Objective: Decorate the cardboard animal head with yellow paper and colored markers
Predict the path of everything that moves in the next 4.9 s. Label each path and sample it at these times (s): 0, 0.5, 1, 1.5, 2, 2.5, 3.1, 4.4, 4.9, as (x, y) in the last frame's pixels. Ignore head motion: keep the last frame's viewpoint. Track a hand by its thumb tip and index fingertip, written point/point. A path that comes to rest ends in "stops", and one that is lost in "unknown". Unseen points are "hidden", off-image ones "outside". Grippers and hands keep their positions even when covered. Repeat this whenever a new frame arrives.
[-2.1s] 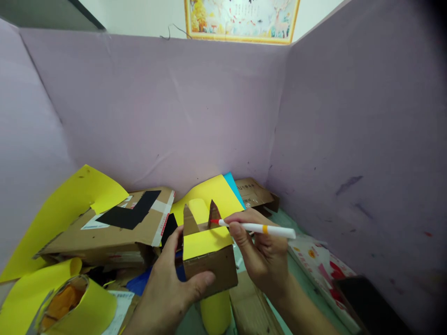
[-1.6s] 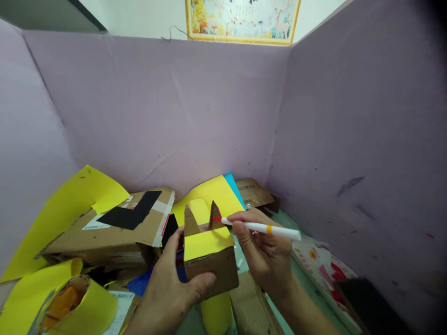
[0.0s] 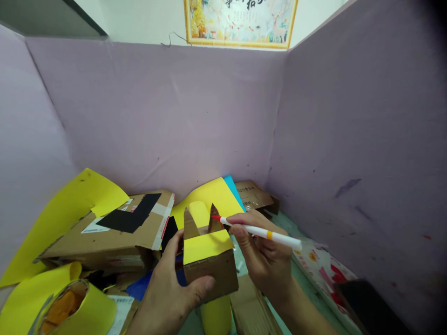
cardboard animal with pointed ears and yellow paper: (210, 262) (209, 262) (209, 262) (209, 261) (209, 261) (208, 260) (208, 260) (211, 245) (191, 255)
white marker with red tip: (258, 232) (262, 227) (268, 226) (269, 225) (265, 226) (261, 224) (260, 223) hidden outside
left hand: (211, 268)/(191, 228) (209, 266)/(189, 229) (208, 267)/(188, 228) (209, 266)/(188, 227) (209, 266)/(187, 226) (208, 267)/(187, 228) (208, 266)/(188, 227) (210, 266)/(180, 225) outside
right hand: (235, 227)/(227, 222) (238, 222)/(232, 219) (244, 220)/(237, 215) (245, 219)/(237, 215) (242, 223)/(234, 222) (241, 223)/(235, 226) (241, 221)/(235, 227) unknown

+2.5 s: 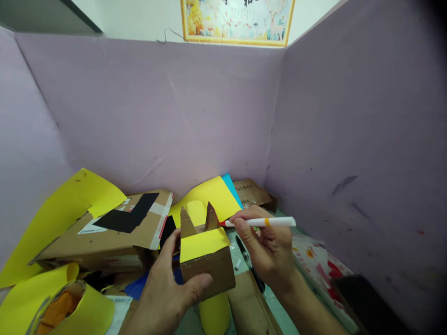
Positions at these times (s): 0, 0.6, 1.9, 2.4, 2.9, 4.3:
cardboard animal with pointed ears and yellow paper: (206, 259) (206, 259) (209, 244) (189, 254) (189, 254) (209, 266)
white marker with red tip: (258, 222) (257, 221) hidden outside (257, 320) (300, 219)
left hand: (206, 266)/(185, 227) (205, 265)/(185, 226) (208, 265)/(178, 224) outside outside (203, 270)/(184, 227)

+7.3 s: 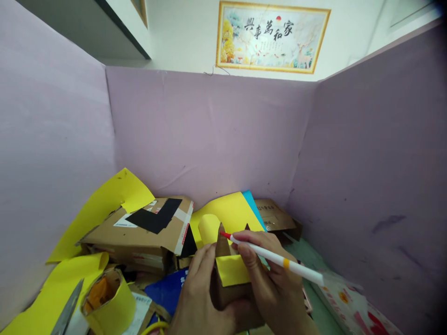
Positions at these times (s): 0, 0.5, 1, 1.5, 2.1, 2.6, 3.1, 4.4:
white marker with red tip: (272, 257) (272, 259) (273, 259) (269, 260) (265, 263) (268, 262) (278, 257) (275, 257)
right hand: (243, 247)/(235, 239) (243, 246)/(235, 234) (243, 249)/(235, 238) (239, 253)/(232, 252) (236, 254)/(229, 256) (238, 254)/(230, 254) (248, 245)/(240, 236) (247, 243)/(239, 240)

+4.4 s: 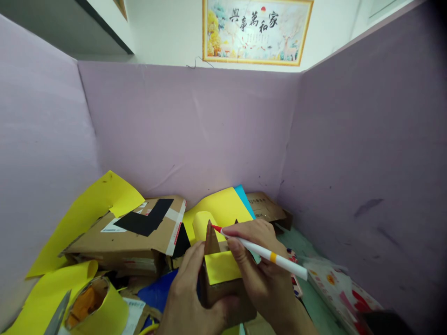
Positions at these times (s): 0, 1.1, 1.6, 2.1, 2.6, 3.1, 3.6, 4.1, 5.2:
white marker with red tip: (260, 251) (257, 250) (260, 251) (263, 251) (265, 248) (269, 249) (268, 251) (270, 251) (265, 254)
left hand: (229, 287)/(217, 241) (229, 289)/(218, 242) (229, 287)/(215, 240) (227, 288)/(216, 239) (226, 294)/(220, 240) stops
right hand: (233, 239)/(225, 237) (231, 237)/(222, 232) (233, 237)/(224, 231) (236, 239)/(227, 232) (237, 238)/(228, 234) (241, 240)/(231, 240) (240, 241)/(230, 241) (240, 240)/(232, 243) (238, 242)/(229, 247)

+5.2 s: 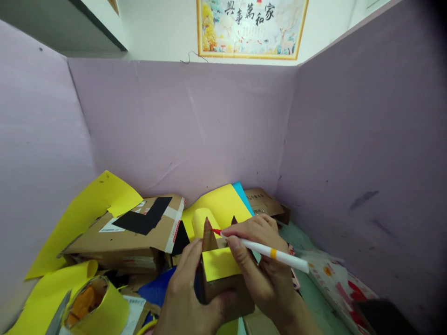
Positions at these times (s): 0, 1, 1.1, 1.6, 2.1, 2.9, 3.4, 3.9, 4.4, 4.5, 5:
right hand: (233, 237)/(224, 242) (235, 239)/(230, 251) (234, 240)/(231, 254) (235, 240)/(232, 257) (233, 239)/(226, 244) (237, 238)/(229, 248) (237, 238)/(229, 245) (237, 238)/(232, 251) (237, 238)/(230, 249) (235, 238)/(227, 243) (233, 240)/(224, 244)

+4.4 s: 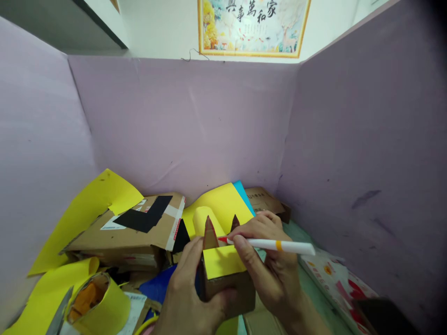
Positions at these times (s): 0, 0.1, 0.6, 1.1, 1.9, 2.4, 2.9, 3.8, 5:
white marker with red tip: (267, 245) (267, 247) (265, 250) (257, 251) (249, 255) (248, 255) (247, 256) (296, 224) (270, 233)
left hand: (225, 284)/(218, 236) (225, 285)/(218, 236) (224, 288)/(216, 234) (222, 289)/(221, 238) (230, 282)/(220, 238) (229, 283)/(222, 245) (228, 282)/(222, 243) (222, 271)/(207, 230) (223, 271)/(206, 228)
right hand: (238, 236)/(231, 246) (236, 235)/(228, 241) (234, 238)/(225, 242) (228, 239)/(219, 238) (223, 250)/(213, 255) (222, 250)/(212, 255) (223, 249)/(213, 254) (265, 215)/(258, 220) (244, 229)/(240, 236)

